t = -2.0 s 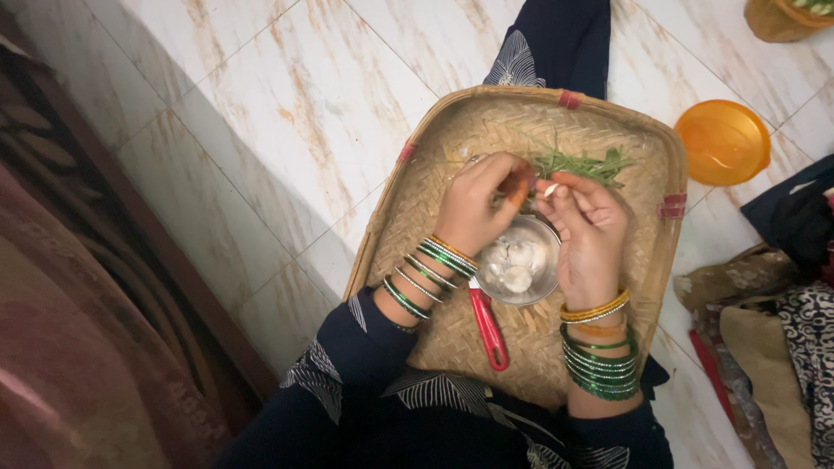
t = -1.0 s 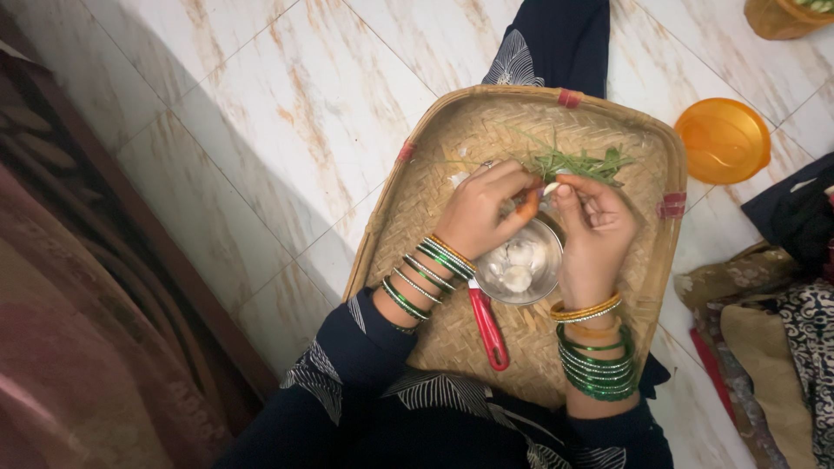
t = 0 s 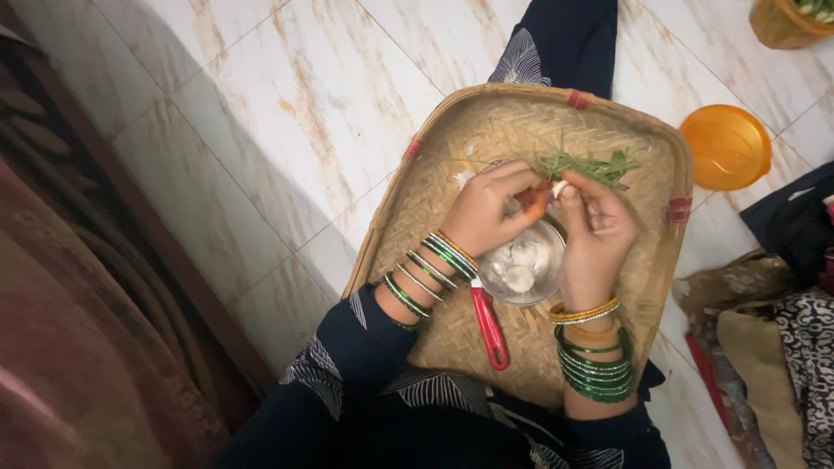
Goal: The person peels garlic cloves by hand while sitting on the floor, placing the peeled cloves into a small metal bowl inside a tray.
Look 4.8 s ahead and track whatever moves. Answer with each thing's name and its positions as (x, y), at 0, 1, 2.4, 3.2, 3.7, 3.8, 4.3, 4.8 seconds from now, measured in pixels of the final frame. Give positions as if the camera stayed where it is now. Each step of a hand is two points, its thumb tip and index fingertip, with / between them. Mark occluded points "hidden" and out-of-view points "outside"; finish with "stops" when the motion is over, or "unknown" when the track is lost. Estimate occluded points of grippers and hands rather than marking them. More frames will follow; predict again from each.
white garlic bulb: hidden (503, 209) (543, 181) stops
small garlic clove: (559, 189) hidden (439, 297) stops
left hand: (543, 204)/(542, 189) (482, 169)/(477, 161) (515, 200)/(538, 165) (528, 197)/(533, 174) (530, 195)/(532, 180) (530, 193)/(531, 179) (533, 184)/(541, 171) (530, 197)/(542, 172)
right hand: (566, 188)/(569, 174) (449, 294)/(427, 289) (550, 196)/(559, 164) (541, 200)/(549, 175) stops

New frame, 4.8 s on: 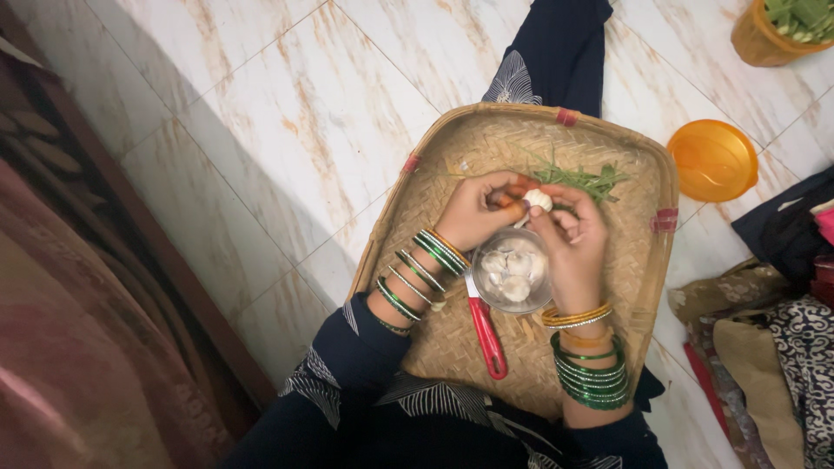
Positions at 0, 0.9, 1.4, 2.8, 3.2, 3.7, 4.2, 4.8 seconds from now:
small garlic clove: hidden hidden hidden hidden (511, 181) (522, 207) stops
left hand: (525, 210)/(536, 186) (536, 211)/(545, 183) (529, 203)/(528, 199) (518, 193)/(527, 181) (510, 188)/(518, 167) (525, 198)/(520, 191) (523, 201)/(527, 186) (517, 201)/(524, 182)
right hand: (531, 211)/(543, 189) (558, 204)/(564, 181) (543, 203)/(554, 177) (530, 207)/(530, 195) (543, 210)/(554, 189) (526, 215)/(533, 197) (528, 214)/(537, 203) (526, 216)/(527, 204)

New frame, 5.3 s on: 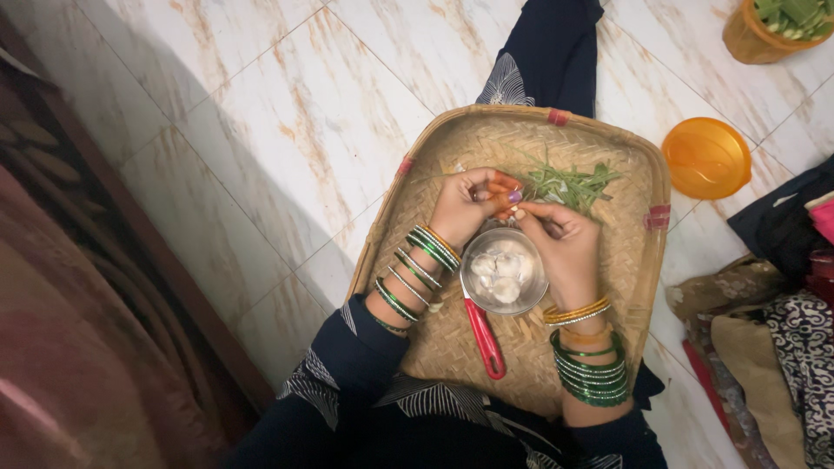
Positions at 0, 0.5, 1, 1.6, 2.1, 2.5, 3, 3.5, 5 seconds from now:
left hand: (514, 199)/(518, 186) (511, 198)/(513, 187) (511, 200)/(515, 191) (509, 197)/(513, 187) (514, 200)/(518, 190) (517, 199)/(523, 191) (524, 210)/(530, 198) (526, 218)/(531, 200) (522, 212)/(526, 193)
right hand: (521, 217)/(519, 204) (520, 215)/(523, 209) (516, 218)/(519, 213) (515, 215)/(518, 209) (521, 216)/(525, 215) (527, 212)/(531, 211) (537, 207)/(543, 207) (568, 201)/(572, 199) (536, 209)/(539, 195)

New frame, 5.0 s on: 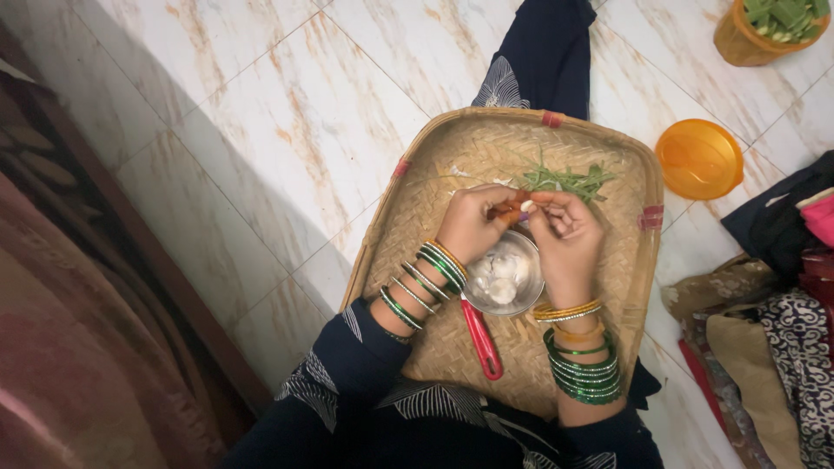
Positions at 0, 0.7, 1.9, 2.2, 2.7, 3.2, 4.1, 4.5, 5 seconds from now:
left hand: (519, 213)/(523, 194) (517, 213)/(530, 190) (528, 214)/(537, 197) (509, 195)/(519, 184) (513, 196)/(517, 190) (513, 197)/(514, 191) (519, 205)/(523, 189) (523, 217)/(530, 197) (514, 204)/(515, 189)
right hand: (533, 210)/(536, 196) (530, 206)/(543, 194) (534, 210)/(543, 203) (534, 207)/(540, 201) (519, 209)/(524, 205) (520, 213)/(520, 207) (532, 209)/(536, 208) (554, 205)/(558, 203) (555, 202)/(556, 196)

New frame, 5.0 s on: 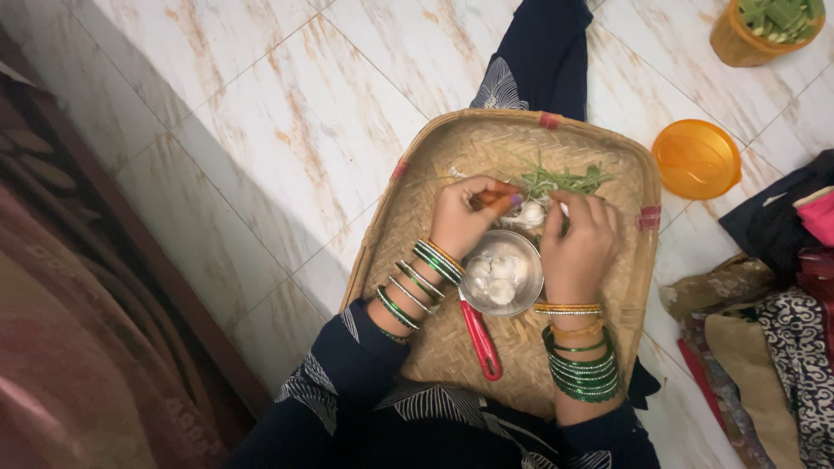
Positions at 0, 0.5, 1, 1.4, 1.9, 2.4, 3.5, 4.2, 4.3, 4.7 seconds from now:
small garlic clove: (515, 198) (520, 201) (536, 197) (537, 199) (529, 202) (525, 208) (534, 200) (525, 203) (525, 204) hidden
left hand: (513, 203)/(514, 189) (510, 193)/(511, 190) (522, 201)/(522, 200) (521, 207)/(520, 198) (516, 207)/(515, 195) (505, 199)/(504, 190) (521, 207)/(527, 202) (520, 208)/(520, 202) (518, 210)/(514, 204) (501, 207)/(513, 183)
right hand: (554, 202)/(555, 195) (519, 211)/(524, 194) (538, 204)/(540, 189) (543, 202)/(544, 189) (536, 204)/(535, 195) (527, 210)/(529, 188) (541, 203)/(543, 191) (531, 205)/(531, 195) (530, 206)/(530, 196) (536, 206)/(542, 190)

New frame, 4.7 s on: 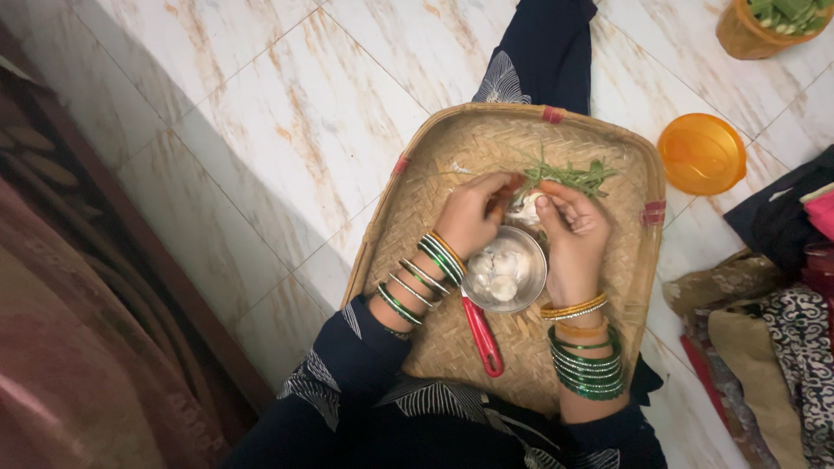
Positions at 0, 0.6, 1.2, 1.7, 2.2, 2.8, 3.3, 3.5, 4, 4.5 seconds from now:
white garlic bulb: (532, 206) (532, 206) (536, 206) (537, 206) (536, 209) (524, 190) (520, 188) (520, 191) (513, 196) (509, 195)
left hand: (503, 202)/(515, 178) (492, 194)/(497, 183) (440, 264)/(451, 255) (454, 271)/(452, 256) (450, 255)/(456, 230) (507, 200)/(514, 182) (505, 198)/(505, 182) (505, 201)/(506, 182) stops
right hand: (538, 201)/(544, 185) (555, 198)/(557, 192) (542, 212)/(552, 189) (535, 215)/(542, 197) (526, 221)/(539, 184) (531, 202)/(534, 179) (524, 206)/(532, 180) (518, 208)/(529, 181) (515, 210)/(520, 185) (510, 212)/(516, 185)

